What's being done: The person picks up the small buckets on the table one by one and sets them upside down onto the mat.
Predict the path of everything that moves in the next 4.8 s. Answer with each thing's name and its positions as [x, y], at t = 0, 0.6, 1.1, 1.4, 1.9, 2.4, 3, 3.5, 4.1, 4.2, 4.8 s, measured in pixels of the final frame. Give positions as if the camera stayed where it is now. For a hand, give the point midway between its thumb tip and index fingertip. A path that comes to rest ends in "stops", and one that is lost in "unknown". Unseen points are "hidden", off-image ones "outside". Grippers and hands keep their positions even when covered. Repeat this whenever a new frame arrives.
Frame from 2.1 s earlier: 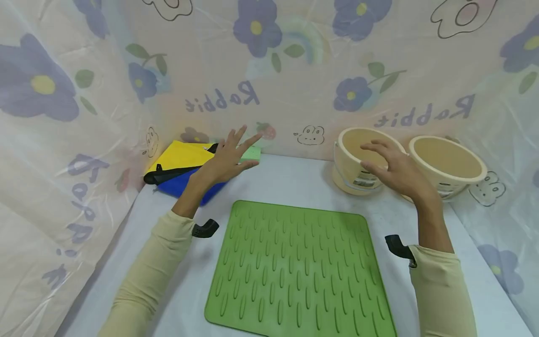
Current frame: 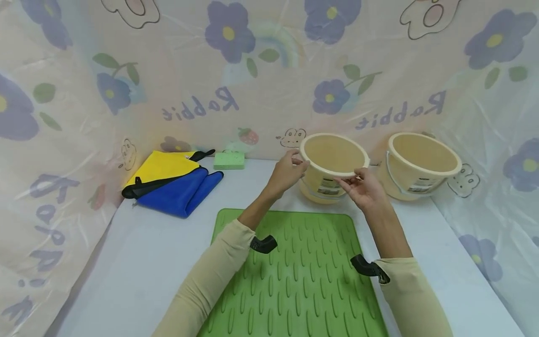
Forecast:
small beige plastic bucket: [332, 168] [319, 169] [320, 170] [322, 172] [319, 168] [312, 167] [301, 175] [301, 176] [295, 167] [292, 163] [286, 154]
left hand: [307, 155] [293, 154] [294, 157] [297, 159] [292, 160] [279, 156] [270, 161] [269, 177] [261, 176] [258, 175] [250, 174]
right hand: [362, 169] [347, 170] [361, 169] [357, 165] [354, 169] [348, 172] [338, 179] [338, 180] [333, 178] [331, 178] [324, 181]

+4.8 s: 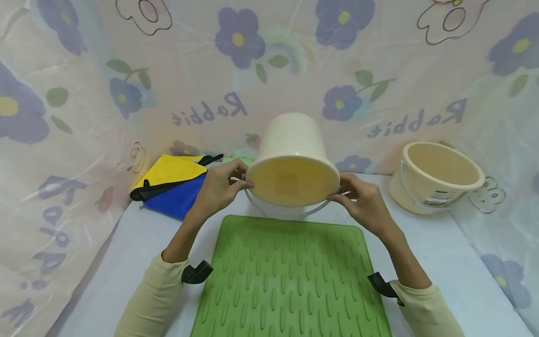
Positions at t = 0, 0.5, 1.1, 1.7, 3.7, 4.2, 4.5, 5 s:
small beige plastic bucket: [293, 161] [285, 161] [281, 165] [271, 179] [238, 238] [239, 256] [241, 263] [246, 270]
left hand: [255, 181] [238, 186] [234, 180] [234, 173] [217, 226] [221, 241] unknown
right hand: [333, 190] [321, 212] [324, 202] [323, 202] [290, 231] [280, 253] [280, 258] [283, 262]

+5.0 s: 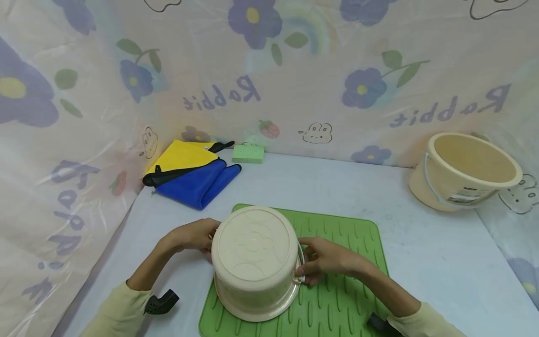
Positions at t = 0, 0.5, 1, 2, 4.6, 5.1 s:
right hand: [294, 257] [294, 257] [297, 266] [296, 276] stops

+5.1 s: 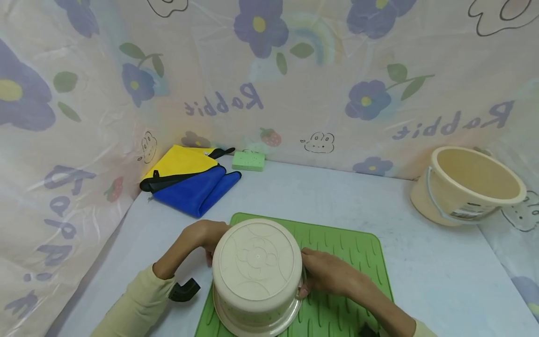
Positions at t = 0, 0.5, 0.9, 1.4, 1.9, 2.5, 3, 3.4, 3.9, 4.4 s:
right hand: [297, 289] [294, 287] [293, 287] [294, 286] [324, 236] [454, 163] [517, 178] [525, 191] [533, 196] [527, 193]

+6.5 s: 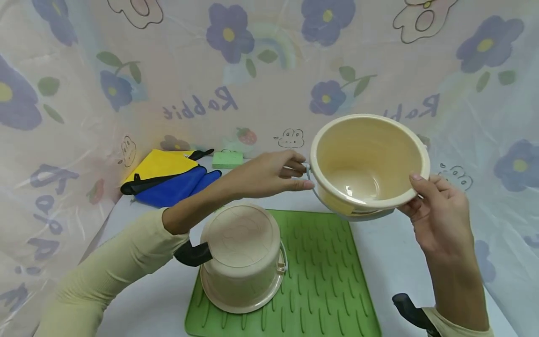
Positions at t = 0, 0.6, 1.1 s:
right hand: [417, 178] [424, 190] unknown

